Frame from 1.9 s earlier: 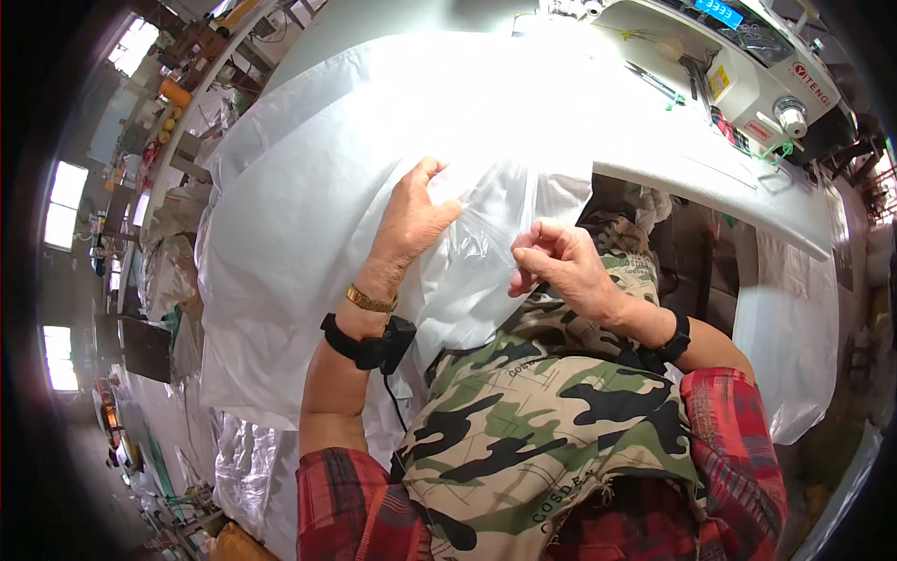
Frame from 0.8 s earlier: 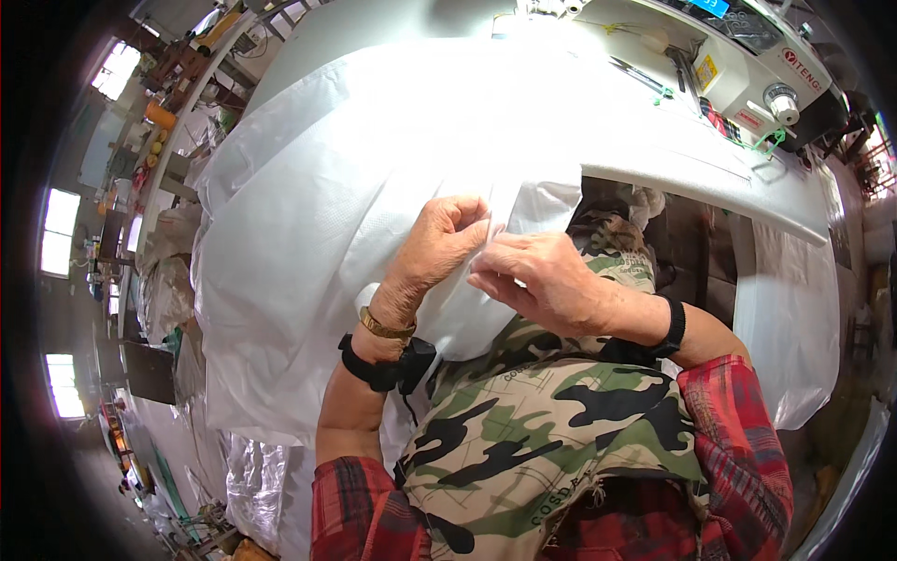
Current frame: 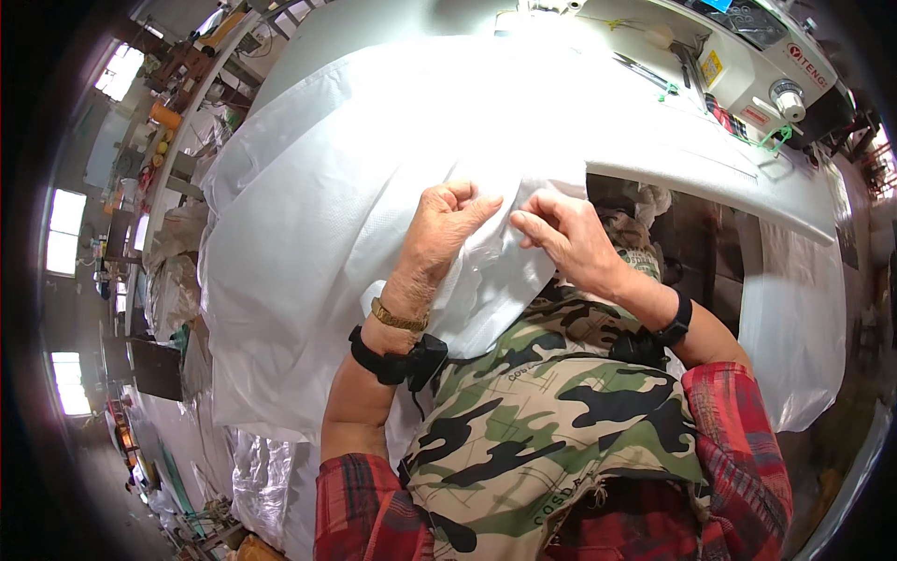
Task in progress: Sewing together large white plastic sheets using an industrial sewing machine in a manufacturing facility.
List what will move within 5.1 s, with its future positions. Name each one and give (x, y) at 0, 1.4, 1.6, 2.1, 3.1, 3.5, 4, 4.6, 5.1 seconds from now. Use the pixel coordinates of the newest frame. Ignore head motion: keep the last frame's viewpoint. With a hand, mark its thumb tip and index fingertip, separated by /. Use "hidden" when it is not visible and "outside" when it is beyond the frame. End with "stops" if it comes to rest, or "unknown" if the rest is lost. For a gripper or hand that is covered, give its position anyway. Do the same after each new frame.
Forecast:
large white plastic sheet: (367, 217) (366, 207) (360, 203) (377, 199) (381, 196) (371, 199) (381, 191) (404, 163) (389, 171)
left hand: (498, 198)/(493, 212) (480, 186)/(473, 203) (440, 175)/(427, 194) (477, 179)/(467, 186) (489, 186)/(484, 198) (526, 204)/(519, 207) (523, 206)/(512, 215) (523, 208)/(516, 212) (443, 76)/(450, 52)
right hand: (506, 229)/(518, 237) (491, 232)/(500, 233) (526, 283)/(538, 265) (564, 316)/(569, 308) (514, 268)/(531, 248) (537, 282)/(563, 277) (511, 303)/(522, 290) (551, 169)/(548, 148) (532, 176)/(544, 167)

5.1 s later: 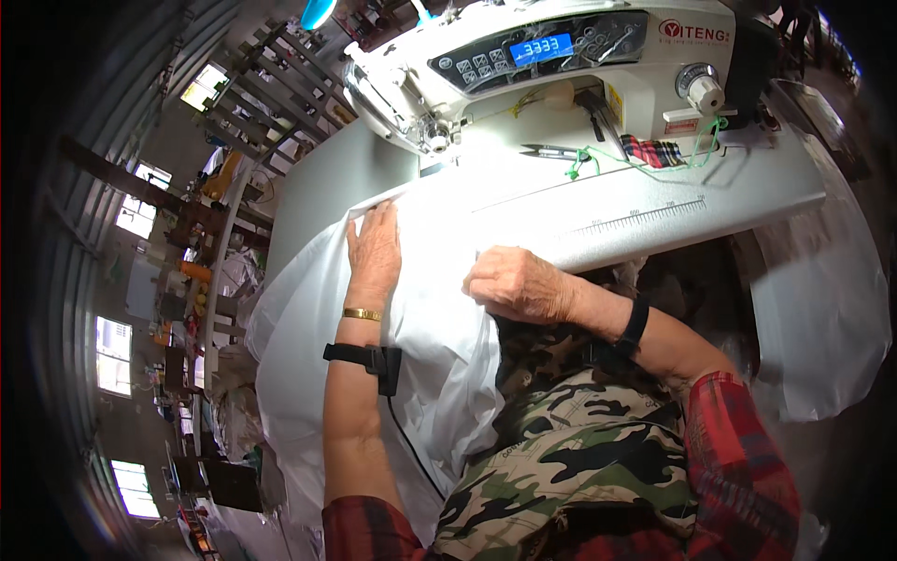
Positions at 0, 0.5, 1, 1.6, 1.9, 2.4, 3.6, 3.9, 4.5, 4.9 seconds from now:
large white plastic sheet: (371, 330) (367, 332) (364, 329) (359, 338) (359, 336) (361, 333) (371, 345) stops
left hand: (395, 227)/(394, 202) (464, 196)/(443, 200) (466, 208)/(455, 208) (457, 211)/(464, 207) (453, 205)/(460, 196) (463, 213)/(467, 201) (475, 221)/(469, 196) (476, 210)/(469, 186) (468, 210)/(471, 192) (474, 205)/(463, 190)
right hand: (479, 303)/(484, 294) (480, 306)/(487, 298) (476, 305)/(485, 298) (467, 227)/(469, 211) (474, 176)/(469, 170) (469, 173)/(469, 170) (468, 179)/(475, 173) (474, 172)/(478, 169) (482, 185)/(477, 180) (476, 186)/(480, 179)

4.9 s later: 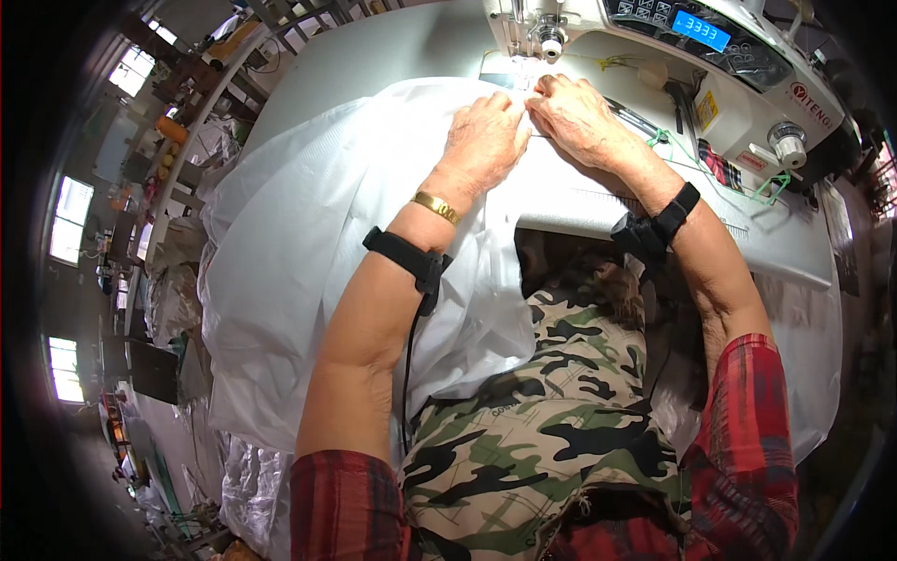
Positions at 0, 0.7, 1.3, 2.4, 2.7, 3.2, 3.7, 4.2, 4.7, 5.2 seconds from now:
large white plastic sheet: (350, 245) (355, 241) (351, 245) (319, 274) (319, 274) (358, 273) (360, 287) stops
left hand: (527, 132)/(519, 113) (532, 130)/(525, 99) (537, 119)/(525, 98) (499, 256)/(486, 199) (495, 273)/(486, 225) (464, 328)/(447, 306) (426, 339)/(422, 309) (444, 305)/(439, 293) (447, 316)/(447, 306) (482, 326)/(483, 320)
right hand: (537, 114)/(541, 110) (530, 116)/(536, 105) (537, 116)/(536, 103) (530, 393)/(523, 335) (556, 408)/(554, 359) (536, 379)/(516, 347) (558, 352)/(566, 344) (509, 335)/(520, 330) (516, 340)/(523, 336) (480, 367)/(480, 357)

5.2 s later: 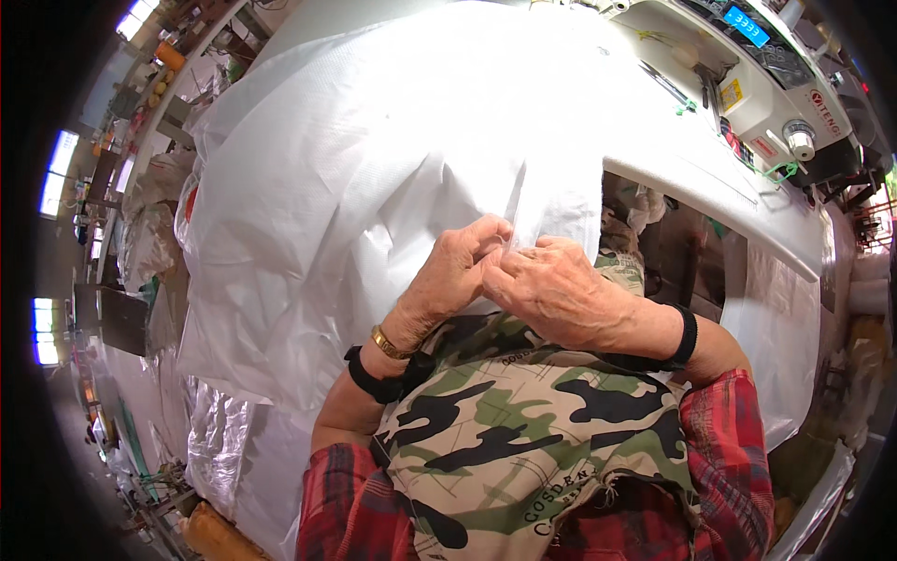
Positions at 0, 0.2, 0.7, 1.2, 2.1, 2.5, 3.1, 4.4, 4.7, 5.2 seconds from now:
large white plastic sheet: (385, 189) (384, 186) (380, 192) (379, 186) (321, 202) (328, 193) (380, 183) (351, 144) (356, 150) (351, 169)
left hand: (506, 251)/(507, 246) (497, 242)/(495, 242) (493, 235)/(493, 238) (495, 221)/(498, 228) (494, 223)/(493, 229) (506, 233)/(498, 238) (517, 241)/(504, 243) (451, 207)/(444, 202) (468, 244)/(466, 239) (459, 236)/(463, 215)
right hand: (503, 293)/(505, 282) (515, 257)/(518, 246) (493, 291)/(488, 279) (499, 278)/(496, 277) (496, 222)/(480, 233) (526, 237)/(522, 232) (546, 305)/(557, 298) (379, 196)/(376, 187) (473, 222)/(470, 221) (523, 144)/(522, 135)

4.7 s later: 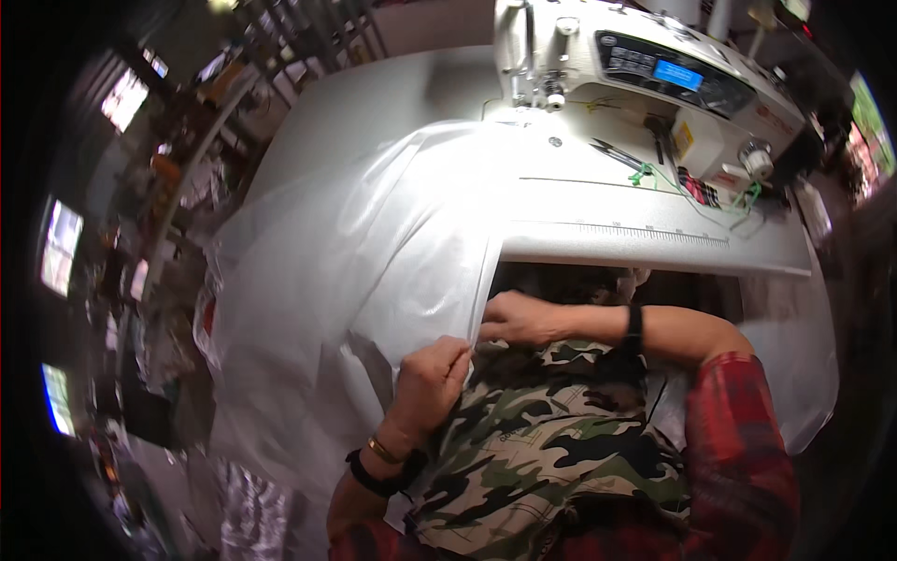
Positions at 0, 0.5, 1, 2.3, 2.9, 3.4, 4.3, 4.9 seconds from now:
large white plastic sheet: (357, 288) (359, 308) (350, 311) (362, 301) (367, 284) (363, 259) (333, 291) (334, 305)
left hand: (467, 355)/(465, 351) (458, 349)/(459, 331) (472, 336)/(463, 320) (461, 341)/(465, 323) (509, 325)/(499, 330) (526, 237)/(519, 240) (528, 292)/(507, 240) (440, 427)/(425, 415)
right hand: (471, 331)/(469, 328) (499, 258)/(496, 251) (498, 272)/(498, 258) (514, 172)/(523, 151) (525, 180)/(533, 158) (524, 182)/(530, 165) (539, 164)/(531, 154) (542, 163)/(534, 155)

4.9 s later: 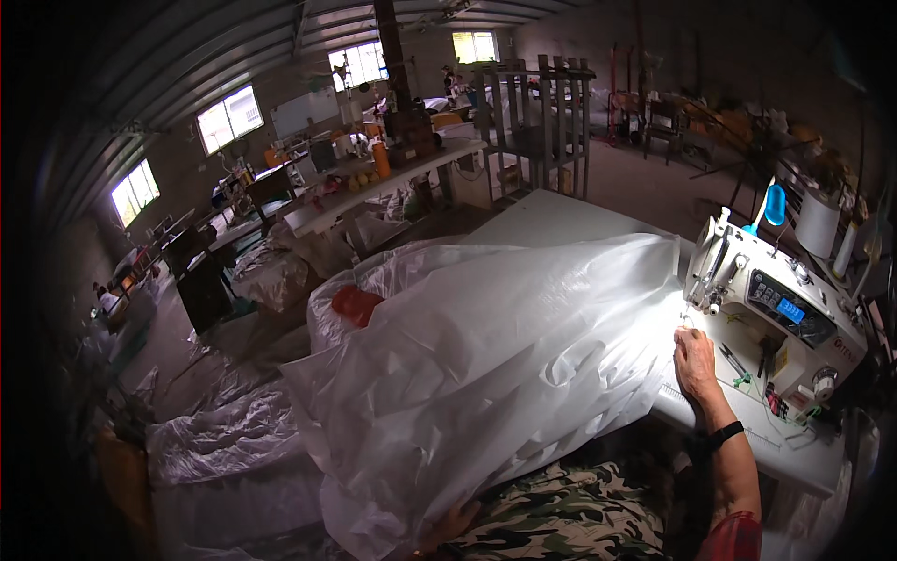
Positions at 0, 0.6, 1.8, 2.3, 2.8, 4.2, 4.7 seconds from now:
large white plastic sheet: (476, 365) (466, 351) (521, 371) (511, 368) (536, 381) (545, 393) (546, 393)
left hand: (478, 503)/(470, 488) (403, 342)/(381, 316) (547, 462)/(540, 446) (517, 458)/(517, 445) (479, 404)/(483, 410) (560, 440)/(560, 433) (563, 471)/(571, 458)
right hand: (680, 347)/(677, 338) (680, 347)/(679, 334) (622, 448)/(623, 443) (585, 447)/(591, 449) (677, 480)/(665, 484) (590, 446)/(598, 439) (569, 466)/(578, 456)

